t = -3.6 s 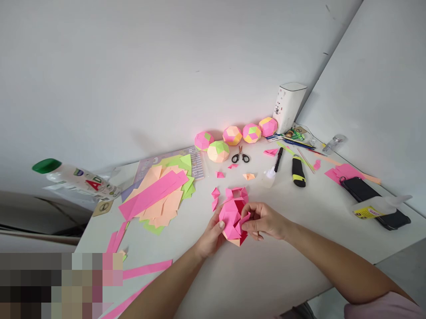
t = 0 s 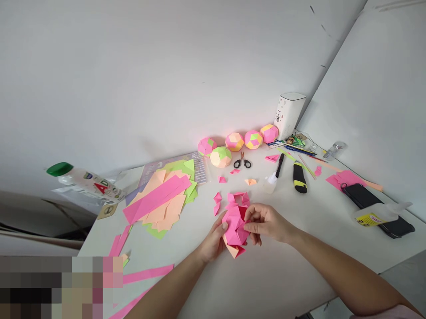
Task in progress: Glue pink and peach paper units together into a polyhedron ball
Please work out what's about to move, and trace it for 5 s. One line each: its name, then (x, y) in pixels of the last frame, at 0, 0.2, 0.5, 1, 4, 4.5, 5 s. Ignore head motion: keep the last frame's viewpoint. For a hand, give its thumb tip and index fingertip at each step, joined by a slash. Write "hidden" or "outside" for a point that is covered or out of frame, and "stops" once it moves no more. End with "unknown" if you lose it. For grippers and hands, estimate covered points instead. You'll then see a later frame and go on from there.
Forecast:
right hand: (244, 226)/(248, 221) (244, 227)/(248, 222) (244, 229)/(248, 226) (242, 232)/(245, 230) (241, 230)/(249, 227) (240, 231)/(249, 229) (246, 233)/(249, 220)

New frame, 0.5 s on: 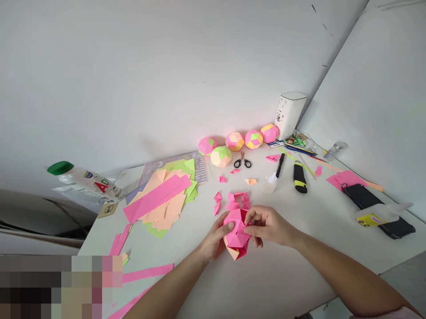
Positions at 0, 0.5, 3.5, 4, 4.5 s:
left hand: (235, 222)/(241, 215) (234, 217)/(241, 217) (231, 226)/(228, 205) unknown

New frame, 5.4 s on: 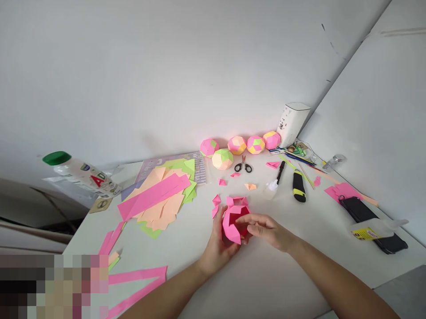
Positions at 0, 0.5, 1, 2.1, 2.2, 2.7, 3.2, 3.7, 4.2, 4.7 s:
pink and peach paper ball: (236, 225) (242, 222) (252, 241) (250, 271) (246, 265) (243, 259) (239, 265) stops
small white glue bottle: (271, 189) (271, 189) (271, 189) (271, 189) (271, 189) (269, 189) (264, 208) (259, 227) (258, 226) (257, 231)
right hand: (247, 227)/(236, 225) (246, 232)/(236, 215) (252, 237)/(247, 232) (249, 240)/(248, 240) (257, 224)/(258, 227) (263, 192)/(267, 183) (266, 213)/(267, 200) (261, 228)/(261, 218) (259, 225)/(261, 216) (260, 231)/(263, 218)

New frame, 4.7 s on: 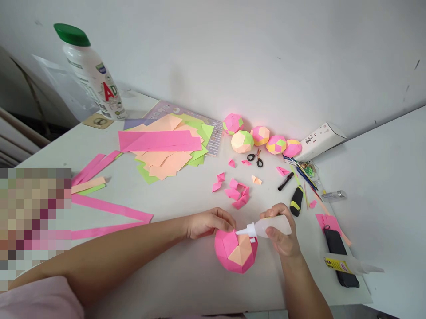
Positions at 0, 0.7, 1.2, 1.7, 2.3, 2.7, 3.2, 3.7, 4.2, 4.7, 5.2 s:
small white glue bottle: (269, 227) (270, 231) (271, 230) (273, 232) (267, 221) (265, 219) (266, 220) (266, 220) (274, 212) (283, 199) (280, 198)
left hand: (232, 232)/(234, 234) (232, 233)/(234, 237) (232, 234)/(234, 238) (233, 235)/(233, 239) (233, 234)/(233, 238) (232, 235)/(234, 239) (233, 235)/(230, 239) (232, 234)/(228, 237) (231, 233)/(225, 236) stops
right hand: (267, 228)/(272, 218) (265, 232)/(273, 222) (266, 231)/(274, 222) (267, 233)/(276, 223) (266, 218)/(269, 212) (263, 215)/(265, 211) (266, 217)/(266, 212) (266, 217)/(266, 212) (282, 206)/(272, 205) (272, 194)/(283, 190) (283, 205)/(306, 191)

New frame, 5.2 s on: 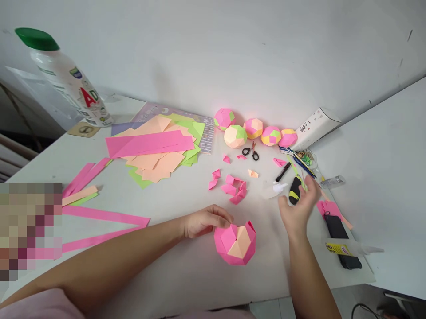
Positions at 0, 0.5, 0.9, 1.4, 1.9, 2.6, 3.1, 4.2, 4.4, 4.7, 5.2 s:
pink and peach paper ball: (235, 244) (236, 252) (236, 258) (235, 261) (235, 261) (235, 261) (236, 259) (238, 216) (236, 215) (237, 216) (238, 218)
left hand: (228, 228)/(222, 232) (228, 233)/(228, 238) (228, 238)/(230, 241) (227, 239)/(226, 242) (228, 241)/(226, 244) (228, 243)/(226, 247) (229, 242)/(226, 245) (238, 239)/(239, 193) (238, 236)/(238, 192) (239, 239)/(240, 193) (239, 233)/(240, 195)
right hand: (280, 195)/(302, 179) (237, 226)/(239, 232) (237, 240)/(235, 234) (238, 244)/(234, 234) (238, 245)/(236, 240) (234, 242)/(234, 238) (232, 239)/(234, 235) (247, 211)/(249, 210) (247, 211)/(249, 207) (240, 222)/(243, 221) (237, 223)/(239, 225)

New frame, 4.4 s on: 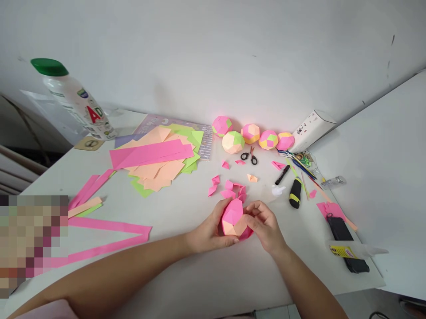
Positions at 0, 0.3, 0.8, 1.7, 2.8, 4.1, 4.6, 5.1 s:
pink and peach paper ball: (235, 220) (236, 221) (237, 224) (237, 225) (240, 232) stops
left hand: (238, 242)/(236, 197) (239, 244)/(238, 198) (238, 239)/(239, 200) (237, 238)/(240, 202) (236, 237)/(243, 206) (234, 243)/(248, 220) (234, 247)/(248, 221) (234, 243)/(241, 234)
right hand: (245, 216)/(248, 212) (238, 227)/(242, 226) (236, 229)/(238, 230) (237, 227)/(237, 228) (235, 229)/(242, 234) (242, 237)/(240, 230) (242, 231)/(241, 229) (241, 227)/(242, 227)

